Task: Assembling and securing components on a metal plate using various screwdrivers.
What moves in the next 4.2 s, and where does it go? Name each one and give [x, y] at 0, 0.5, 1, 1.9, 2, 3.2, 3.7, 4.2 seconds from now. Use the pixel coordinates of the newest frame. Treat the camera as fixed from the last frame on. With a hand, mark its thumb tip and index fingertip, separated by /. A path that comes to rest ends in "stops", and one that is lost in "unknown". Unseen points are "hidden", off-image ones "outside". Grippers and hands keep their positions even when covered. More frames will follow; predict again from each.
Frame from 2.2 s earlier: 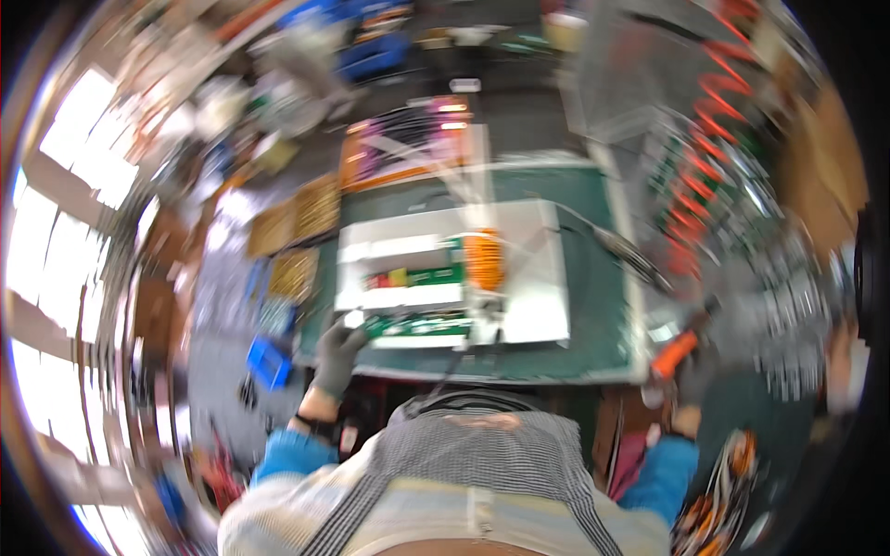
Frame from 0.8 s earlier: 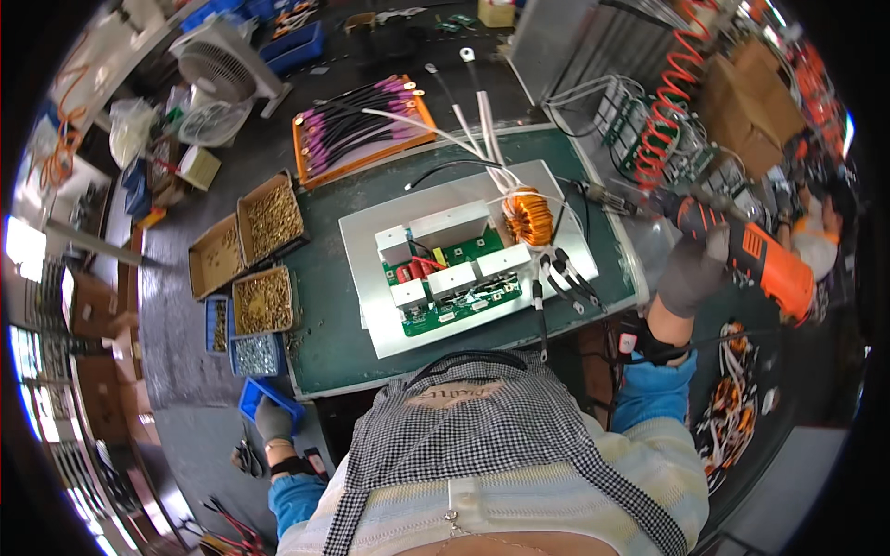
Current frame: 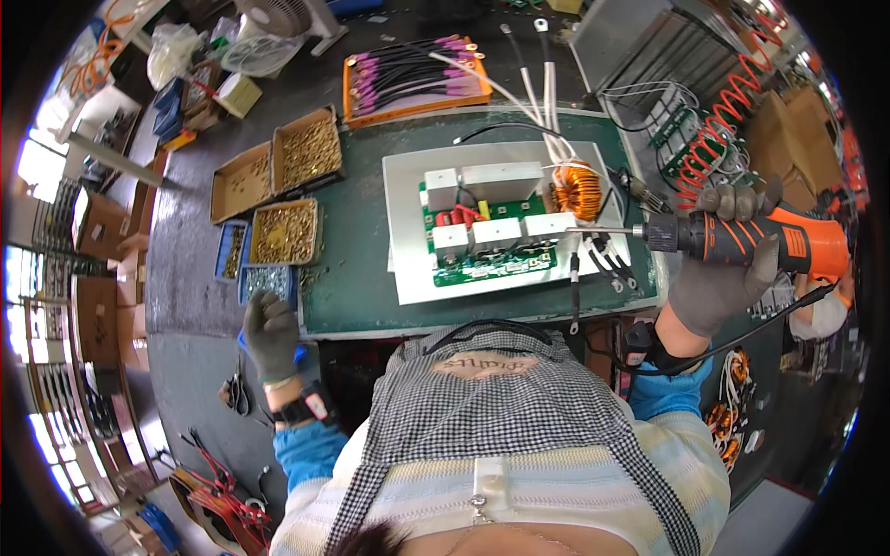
orange and black electric screwdriver: [751, 240] [731, 304] [713, 302] [688, 158] [669, 153] [627, 147] [768, 185] [753, 317]
left hand: [252, 298]/[259, 290] [517, 292]/[515, 280] [514, 289]/[508, 280] [398, 218]/[407, 213] [410, 221]/[412, 219] [440, 228]/[430, 220] [391, 216]/[397, 203] [517, 258]/[487, 249]
right hand: [773, 250]/[766, 175] [744, 312]/[750, 243] [716, 297]/[725, 240] [643, 167]/[651, 111] [622, 171]/[635, 106] [569, 181]/[569, 167] [737, 214]/[719, 186] [721, 325]/[717, 282]

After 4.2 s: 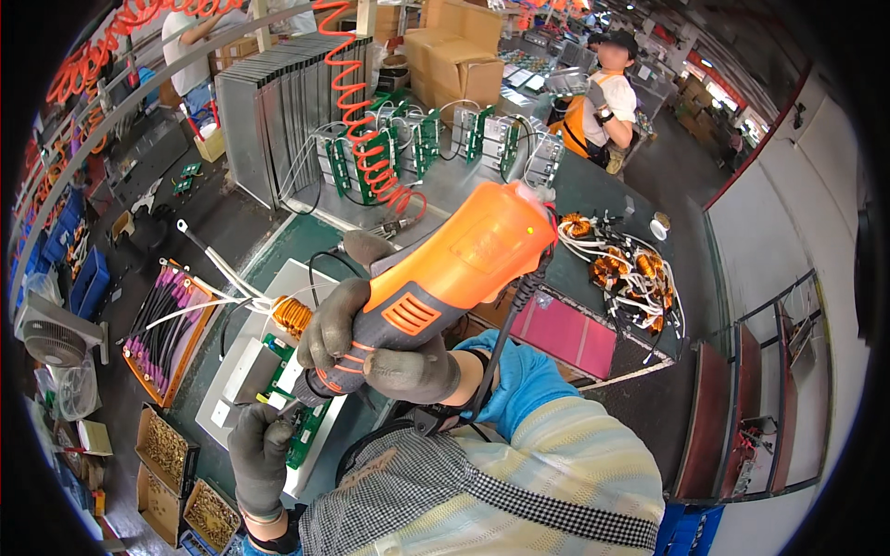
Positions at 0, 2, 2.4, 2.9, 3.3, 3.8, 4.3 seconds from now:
orange and black electric screwdriver: [424, 292] [351, 346] [334, 367] [283, 362] [290, 456] [290, 429] [281, 415]
left hand: [288, 423]/[278, 429] [239, 442]/[228, 426] [257, 473]/[257, 459] [283, 474]/[289, 459] [285, 469]/[302, 460] [267, 464]/[299, 462] [256, 460]/[290, 462]
right hand: [371, 364]/[342, 337] [334, 378]/[318, 346] [316, 410]/[299, 383] [283, 423]/[265, 403] [324, 491]/[279, 451] [285, 451]/[271, 425] [277, 430]/[262, 410]

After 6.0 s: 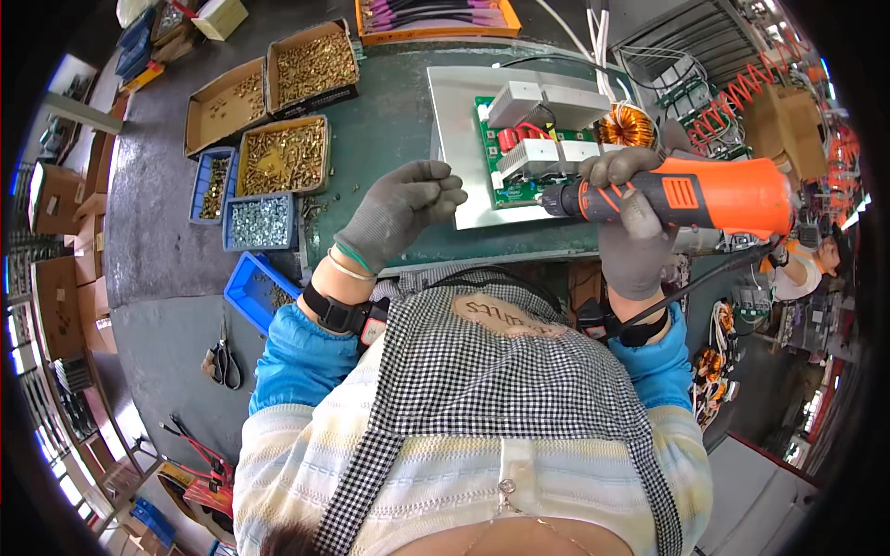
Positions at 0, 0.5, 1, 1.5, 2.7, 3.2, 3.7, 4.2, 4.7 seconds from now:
orange and black electric screwdriver: [679, 195] [591, 121] [653, 143] [729, 197] [783, 245] [742, 226] [735, 198] [752, 189] [785, 153]
left hand: [436, 186]/[448, 173] [449, 157]/[464, 160] [479, 172]/[482, 175] [498, 193]/[504, 178] [465, 116]/[474, 127] [470, 125]/[475, 134] [469, 119]/[475, 130] [457, 94]/[457, 99] [606, 143]/[604, 133]
right hand: [628, 197]/[637, 164] [540, 174]/[541, 135] [564, 188]/[574, 155] [708, 209]/[687, 165] [788, 230]/[799, 199] [702, 207]/[739, 167] [687, 181]/[697, 172] [704, 198]/[701, 171] [801, 165]/[781, 107]

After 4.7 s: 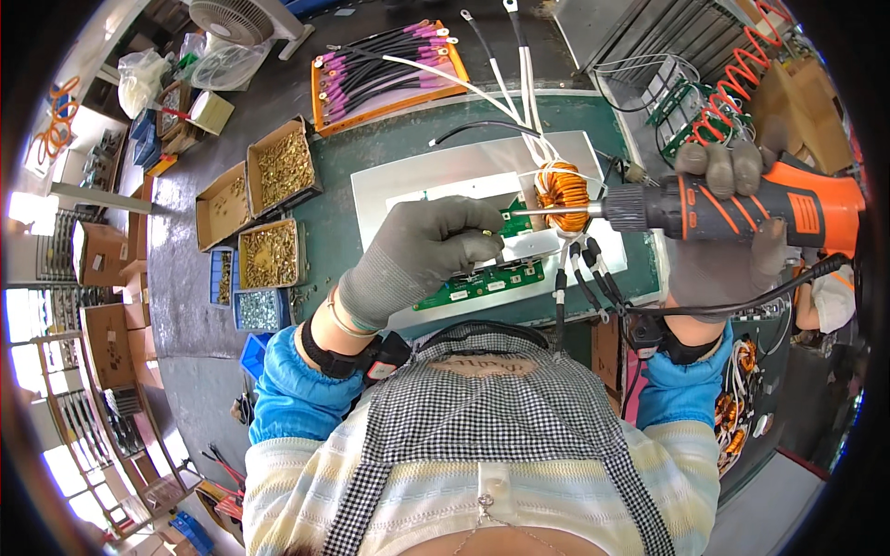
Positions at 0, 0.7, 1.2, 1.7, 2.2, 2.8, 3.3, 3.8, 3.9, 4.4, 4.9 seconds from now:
orange and black electric screwdriver: [758, 207] [737, 207] [673, 238] [582, 201] [547, 163] [580, 195] [568, 205] [570, 170] [562, 157] [625, 123] [596, 120]
left hand: [487, 246]/[492, 230] [506, 249]/[506, 229] [343, 201]/[351, 177] [368, 208]/[379, 198] [362, 203]/[381, 197] [356, 195]/[393, 209] [363, 201]/[396, 237] [373, 188]/[408, 209] [374, 183]/[406, 197] [380, 176]/[393, 175] [383, 186]/[394, 184]
right hand: [782, 229]/[754, 119] [741, 208]/[727, 124] [632, 238]/[639, 179] [528, 216]/[551, 182] [462, 212]/[488, 137] [579, 269]/[629, 27] [530, 241]/[628, 47] [548, 172]/[610, 57] [538, 149]/[574, 58] [574, 118]/[638, 64] [545, 134]/[569, 92]

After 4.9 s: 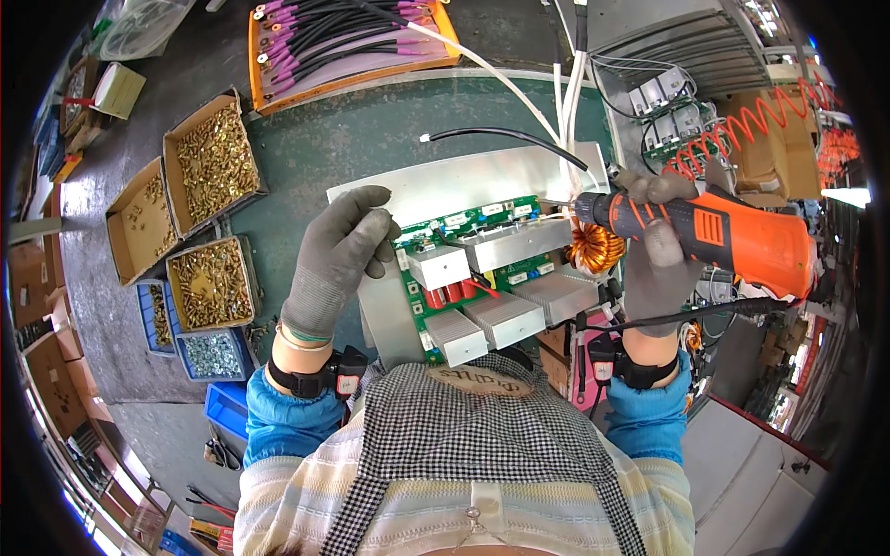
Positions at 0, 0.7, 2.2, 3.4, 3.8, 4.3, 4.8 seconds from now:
orange and black electric screwdriver: [706, 231] [666, 162] [728, 235] [719, 249] [710, 236] [682, 220] [655, 222]
left hand: [380, 213]/[385, 200] [273, 325]/[268, 305] [195, 370]/[203, 366] [375, 212]/[411, 232] [384, 216]/[417, 220] [347, 200]/[360, 181] [329, 193]/[359, 188]
right hand: [649, 220]/[674, 168] [665, 157]/[661, 140] [739, 246]/[721, 167] [756, 268]/[719, 160] [734, 254]/[731, 142] [622, 216]/[675, 139] [538, 236]/[597, 118]

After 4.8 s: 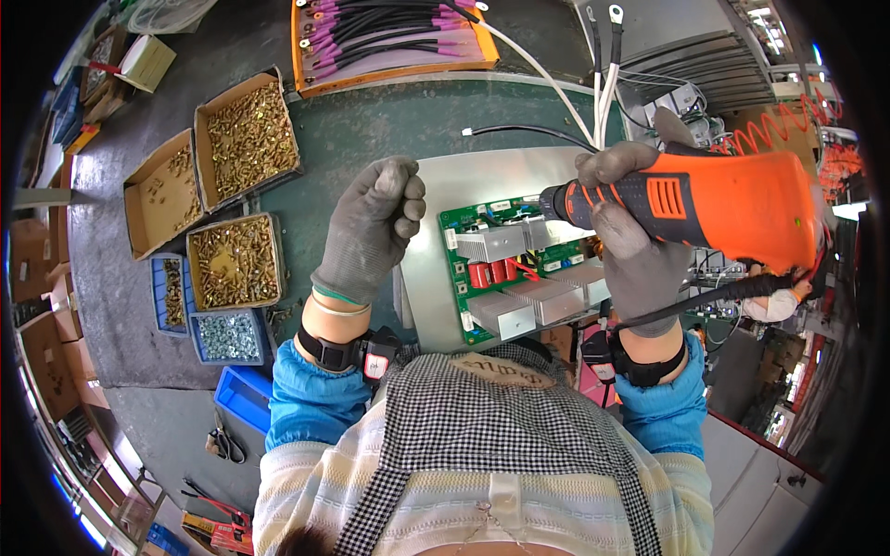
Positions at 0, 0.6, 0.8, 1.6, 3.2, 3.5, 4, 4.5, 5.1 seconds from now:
orange and black electric screwdriver: [688, 202] [700, 194] [757, 222] [692, 193] [595, 145] [769, 436] [672, 378] [719, 356] [719, 356]
black cable with white connector: [537, 129] [537, 129] [537, 129] [537, 129] [537, 129] [537, 129] [537, 129] [638, 176] [555, 140]
left hand: [389, 168]/[414, 167] [417, 173]/[434, 172] [438, 184]/[460, 193] [447, 209]/[454, 203] [410, 206]/[422, 193] [377, 224]/[387, 201] [477, 275]/[467, 231] [606, 310]/[619, 281] [615, 301]/[630, 270]
right hand: [597, 210]/[641, 118] [626, 186]/[666, 119] [791, 257]/[762, 172] [728, 179]/[701, 133] [505, 171]/[516, 142] [734, 515]/[812, 438] [639, 334]/[639, 318] [655, 251]/[659, 230] [717, 206]/[715, 196]

